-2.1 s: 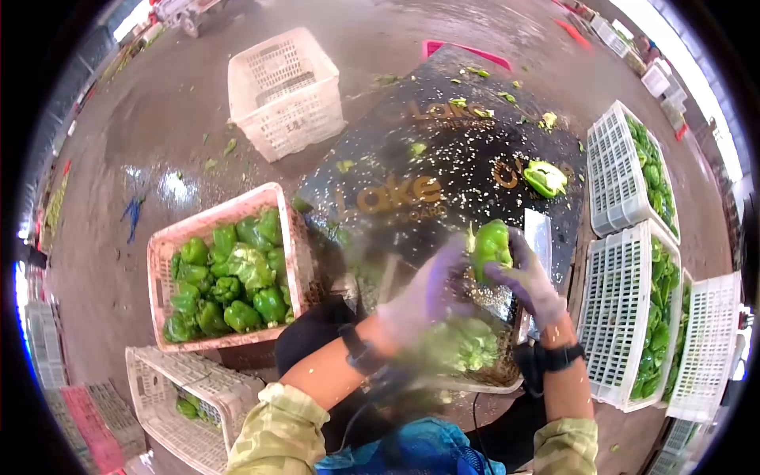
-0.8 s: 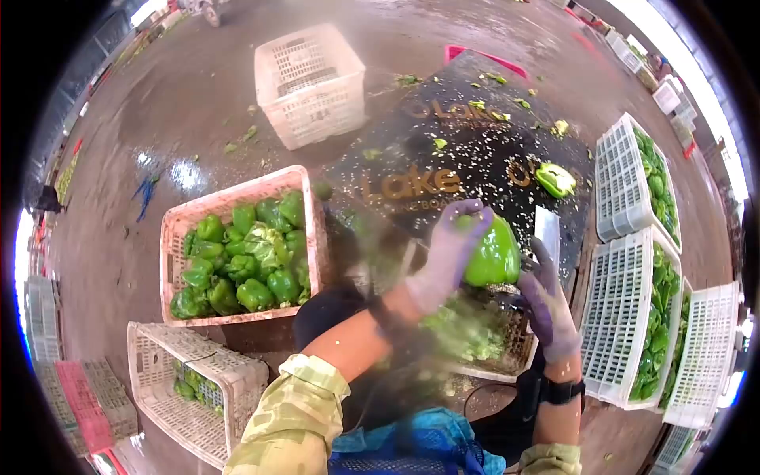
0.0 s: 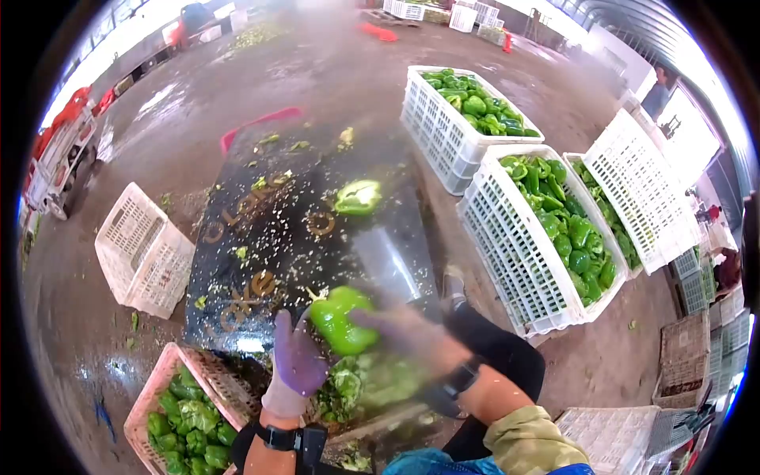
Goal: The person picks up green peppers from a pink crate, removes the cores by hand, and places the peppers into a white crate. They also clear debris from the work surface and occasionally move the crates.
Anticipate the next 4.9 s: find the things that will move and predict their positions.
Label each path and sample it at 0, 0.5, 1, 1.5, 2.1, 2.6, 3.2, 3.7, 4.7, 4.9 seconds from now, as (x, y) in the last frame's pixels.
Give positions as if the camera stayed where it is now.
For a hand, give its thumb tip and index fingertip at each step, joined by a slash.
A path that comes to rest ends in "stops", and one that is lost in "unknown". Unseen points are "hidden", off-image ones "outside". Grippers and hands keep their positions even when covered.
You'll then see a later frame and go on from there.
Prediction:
green pepper half: (344, 319) (537, 181) hidden hidden hidden hidden hidden hidden hidden hidden
green pepper half with pale core: (357, 197) (357, 197) (357, 197) (358, 195) (297, 387) (258, 352) (310, 337) (293, 350) (275, 351) (297, 344)
left hand: (278, 311)/(315, 300) (281, 303)/(307, 292) (267, 306)/(291, 294) (257, 311)/(277, 300) (268, 365)/(286, 360) (229, 336)/(254, 317) (234, 326)/(269, 309) (291, 349)/(296, 320) (283, 363)/(258, 316) (282, 340)/(282, 309)
right hand: (359, 307)/(356, 284) (543, 183)/(547, 182) (424, 182)/(410, 163) (370, 218)/(360, 193) (320, 410)/(300, 379) (325, 379)/(320, 350) (316, 343)/(304, 299) (300, 364)/(296, 326) (319, 356)/(315, 332) (319, 338)/(313, 322)

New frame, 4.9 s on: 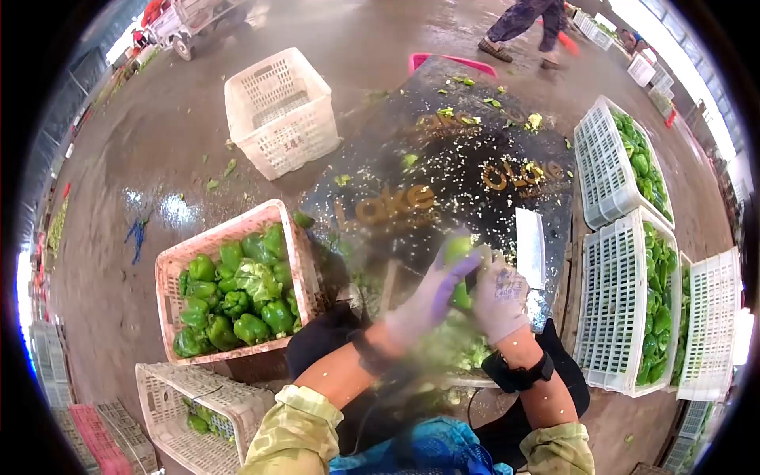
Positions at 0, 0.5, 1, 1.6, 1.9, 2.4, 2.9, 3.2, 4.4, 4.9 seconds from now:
green pepper half with pale core: (460, 267) (470, 269) (505, 288) (655, 292) hidden hidden hidden hidden hidden hidden
wrinkled pale green pepper: (258, 280) (258, 280) (258, 280) (258, 280) (258, 280) (258, 280) (246, 276) (257, 259) (478, 310) (454, 301)
left hand: (470, 256)/(471, 229) (457, 246)/(471, 246) (470, 230)/(501, 240) (476, 219)/(497, 226) (486, 231)/(491, 231) (283, 207)/(310, 171) (268, 283)/(248, 271) (261, 275)/(257, 264) (471, 329)/(482, 302) (440, 336)/(447, 305)
right hand: (478, 273)/(482, 256) (480, 311)/(498, 263) (525, 287)/(517, 258) (657, 291)/(665, 295) (661, 287)/(664, 282) (519, 298)/(527, 264) (524, 298)/(535, 270) (531, 312)/(538, 281) (491, 354)/(510, 305) (532, 353)/(526, 320)

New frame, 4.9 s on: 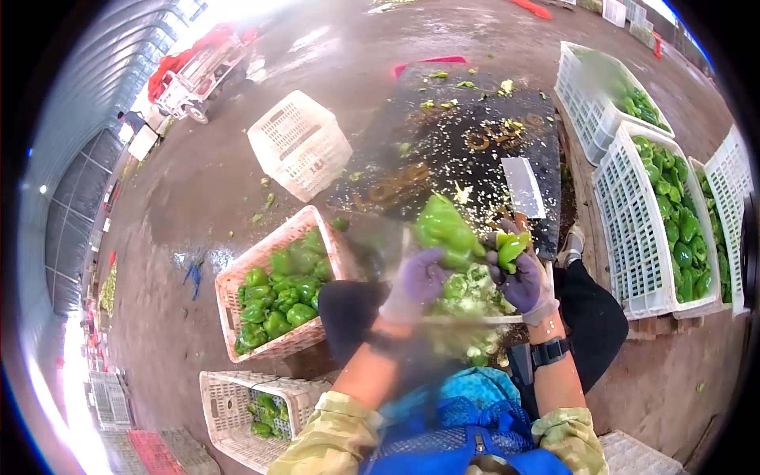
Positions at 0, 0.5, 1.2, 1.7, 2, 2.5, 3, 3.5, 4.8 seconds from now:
wrinkled pale green pepper: (449, 233) (457, 233) (476, 248) (507, 262) (501, 256) (488, 244) (650, 214) (671, 277) hidden
left hand: (440, 260)/(440, 233) (456, 248)/(444, 222) (468, 248)/(464, 239) (490, 242)/(485, 238) (521, 221)/(521, 214) (454, 216)/(477, 221) (438, 230)/(461, 233) (432, 218)/(452, 215) (313, 311)/(300, 309)
right hand: (516, 248)/(506, 224) (485, 263)/(504, 223) (478, 266)/(488, 228) (507, 257)/(503, 242) (536, 239)/(520, 229) (516, 226)/(506, 218) (674, 202)/(673, 199) (687, 279)/(691, 268) (492, 248)/(491, 224)

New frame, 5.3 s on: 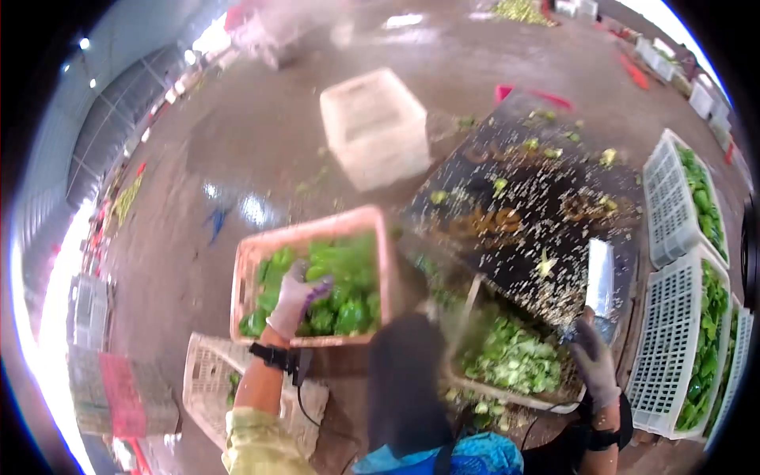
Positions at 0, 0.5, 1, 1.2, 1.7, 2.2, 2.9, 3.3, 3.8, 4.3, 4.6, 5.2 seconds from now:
whole glossy green pepper: (318, 283) (592, 318) (558, 305) (554, 310) (549, 324) (583, 287) (544, 235) (542, 234) (548, 285) (541, 276) (543, 268) (537, 266)
left hand: (338, 279)/(330, 266) (575, 319)/(578, 288) (552, 272)/(562, 266) (550, 282)/(567, 269) (551, 296)/(571, 288) (571, 296)/(581, 260) (505, 215)/(555, 227) (506, 212)/(550, 220) (545, 259)/(551, 245) (535, 279)/(547, 240) (523, 233)/(553, 239) (525, 256)/(533, 227)
right hand: (572, 349)/(580, 320) (610, 341)/(612, 300) (557, 333)/(580, 282) (549, 342)/(567, 290) (537, 361)/(561, 305) (619, 292)/(594, 270) (588, 267)/(582, 232) (581, 256)/(577, 230) (547, 310)/(562, 259) (538, 303)/(557, 259) (545, 295)/(568, 224) (542, 294)/(561, 240)

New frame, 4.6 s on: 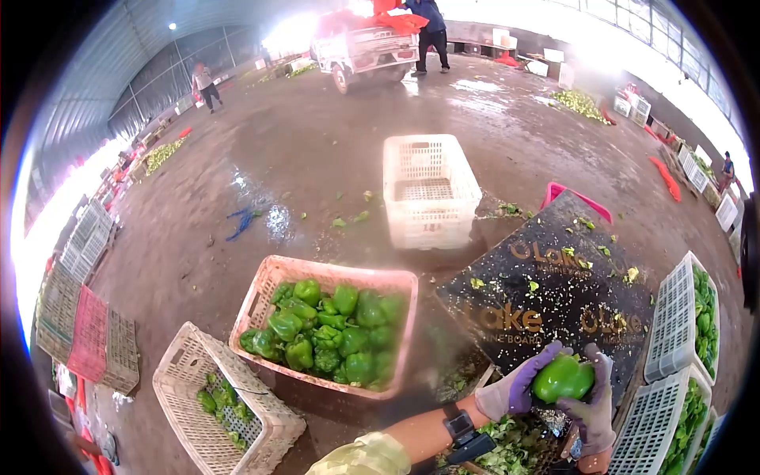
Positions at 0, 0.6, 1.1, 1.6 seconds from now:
whole glossy green pepper: (563, 379) (559, 376) (552, 377) (563, 358)
left hand: (555, 346)/(575, 354) (554, 368)/(565, 344) (550, 377)/(556, 352) (561, 356)/(557, 335)
right hand: (561, 402)/(593, 346) (557, 400)/(582, 358) (541, 403)/(574, 365) (575, 374)/(592, 351)

